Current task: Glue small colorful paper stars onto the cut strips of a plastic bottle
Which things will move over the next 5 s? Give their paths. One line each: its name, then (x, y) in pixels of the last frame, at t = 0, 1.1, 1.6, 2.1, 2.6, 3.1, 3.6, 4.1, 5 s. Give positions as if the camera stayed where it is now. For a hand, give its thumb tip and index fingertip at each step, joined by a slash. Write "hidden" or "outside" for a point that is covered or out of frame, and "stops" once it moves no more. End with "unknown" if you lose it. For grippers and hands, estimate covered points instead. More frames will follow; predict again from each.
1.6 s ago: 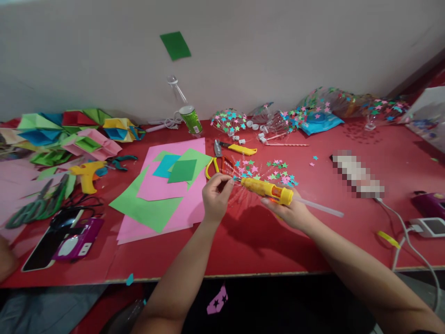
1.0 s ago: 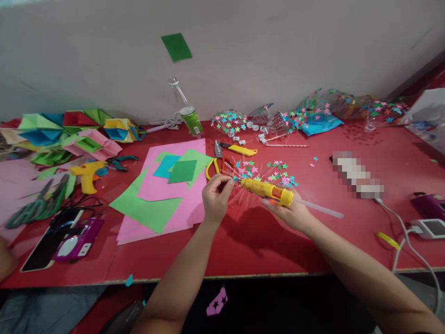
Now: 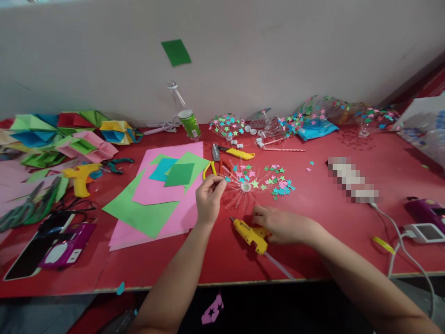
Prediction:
small blue paper star: (227, 180) (254, 200) (248, 197) (246, 196) (246, 195) (247, 194) (244, 192) (242, 189) (237, 190)
left hand: (224, 181)/(224, 184) (240, 193)/(242, 200) (241, 195)/(247, 192) (243, 199)/(250, 194) (245, 199)/(251, 196) (245, 198)/(250, 198) (243, 195)/(247, 197) (242, 192)/(243, 198) (230, 182)/(231, 188)
right hand: (267, 236)/(256, 234) (262, 204)/(256, 206) (257, 200)/(251, 204) (252, 198)/(250, 203) (253, 195)/(251, 199) (253, 194)/(252, 197) (257, 194)/(253, 194) (261, 192)/(256, 192) (270, 188)/(265, 189)

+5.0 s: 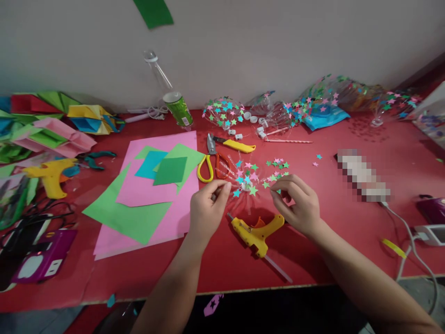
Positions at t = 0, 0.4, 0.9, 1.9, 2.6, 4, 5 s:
clear plastic bottle top cut into strips with stars: (245, 186) (245, 186) (245, 186) (247, 191) (253, 185) (280, 183) (247, 191)
small blue paper star: (236, 193) (236, 193) (236, 193) (245, 191) (243, 162) hidden (228, 165)
left hand: (229, 184)/(231, 190) (211, 174)/(215, 177) (205, 169)/(210, 189) (240, 189)/(239, 186) (237, 188)/(241, 185) (224, 182)/(218, 174) (256, 198)/(248, 184)
right hand: (277, 192)/(271, 194) (274, 197)/(267, 198) (275, 191)/(269, 193) (266, 200)/(260, 197) (276, 181)/(271, 178) (296, 177)/(299, 177) (285, 187)/(287, 169)

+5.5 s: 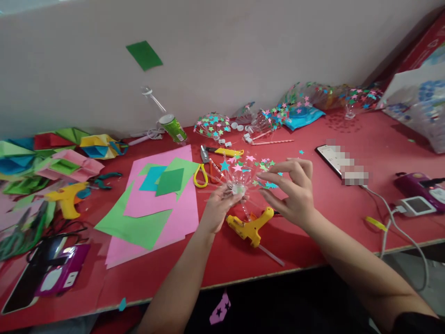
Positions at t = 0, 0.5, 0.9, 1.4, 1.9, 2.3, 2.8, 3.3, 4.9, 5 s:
small blue paper star: (225, 166) (228, 168) (228, 167) (231, 166) (217, 171) (239, 191) (227, 193) (224, 197) hidden hidden
left hand: (244, 194)/(240, 186) (244, 194)/(241, 188) (244, 194)/(240, 188) (244, 194)/(241, 188) (242, 192)/(238, 182) (239, 192)/(233, 186) (234, 190)/(229, 187) (235, 189)/(228, 178) (197, 176)/(196, 176) (195, 176)/(198, 180)
right hand: (260, 187)/(258, 177) (260, 186)/(258, 181) (262, 185)/(257, 184) (262, 185)/(258, 183) (262, 208)/(255, 193) (275, 178)/(268, 167) (260, 174)/(255, 171) (255, 180)/(253, 179) (277, 163)/(272, 160) (281, 162)/(275, 155)

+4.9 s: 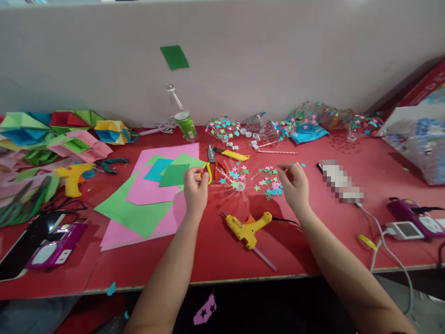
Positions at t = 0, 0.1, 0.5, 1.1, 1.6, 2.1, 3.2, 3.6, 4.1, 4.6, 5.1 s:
yellow hot glue gun: (245, 231) (245, 231) (245, 231) (245, 231) (245, 231) (243, 231) (259, 202) stops
small green paper star: hidden hidden hidden (275, 175) (249, 204) (218, 183) (224, 182) (227, 185) stops
left hand: (204, 173)/(203, 173) (203, 173)/(205, 177) (218, 185)/(213, 176) (230, 195)/(233, 194) (245, 204)/(249, 204) (215, 185)/(217, 191) (221, 185)/(223, 191) stops
right hand: (281, 172)/(276, 169) (284, 172)/(280, 165) (271, 181)/(270, 182) (276, 177)/(274, 179) (253, 204)/(254, 207) (262, 227)/(252, 225) (251, 208)/(256, 209) (250, 206)/(260, 213) stops

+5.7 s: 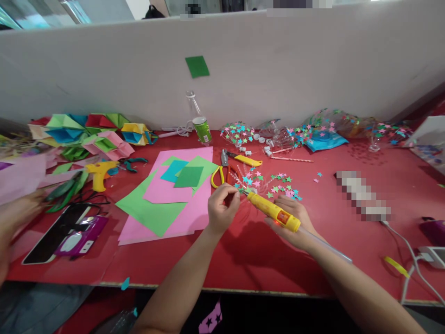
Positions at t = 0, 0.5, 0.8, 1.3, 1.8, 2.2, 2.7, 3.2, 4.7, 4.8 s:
yellow hot glue gun: (275, 212) (275, 210) (254, 242) (255, 237) stops
small green paper star: (241, 190) (241, 190) (226, 182) (251, 200) (258, 212) (269, 205) (259, 201) (259, 200) hidden hidden
left hand: (238, 192)/(240, 198) (237, 193)/(239, 198) (223, 185)/(224, 192) (247, 199)/(246, 204) (258, 210)/(255, 214) (252, 201)/(256, 199) (253, 194)/(251, 187) (250, 194)/(253, 189) (253, 195)/(256, 191) (254, 196)/(257, 192)
right hand: (265, 215)/(276, 224) (268, 214)/(276, 221) (265, 243)/(259, 239) (265, 218)/(264, 220) (266, 215)/(263, 215) (273, 207)/(268, 209) (264, 203)/(265, 205) (263, 201)/(264, 205) (266, 206)/(266, 210) (266, 206)/(266, 210)

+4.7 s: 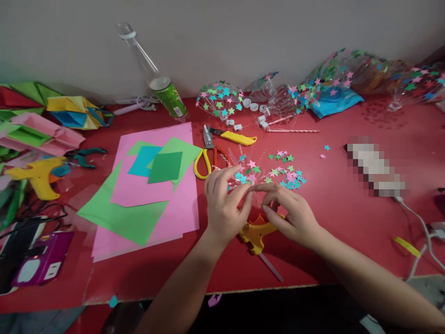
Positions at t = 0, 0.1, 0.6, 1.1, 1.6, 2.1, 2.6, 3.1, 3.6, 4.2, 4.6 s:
clear plastic bottle top cut into strips with stars: (246, 186) (247, 185) (250, 184) (253, 183) (254, 183) (255, 185) stops
left hand: (249, 190)/(253, 186) (250, 192)/(253, 188) (253, 194)/(260, 193) (253, 197)/(261, 195) (254, 196)/(262, 195) (255, 199)/(262, 197) stops
right hand: (266, 205)/(267, 212) (267, 204)/(267, 212) (270, 200)/(268, 204) (270, 199)/(264, 202) (270, 196)/(268, 199) (270, 198)/(268, 201) (268, 199)/(264, 201) (266, 199)/(262, 203) (266, 199)/(265, 204) (265, 200)/(263, 205) (269, 200)/(262, 200)

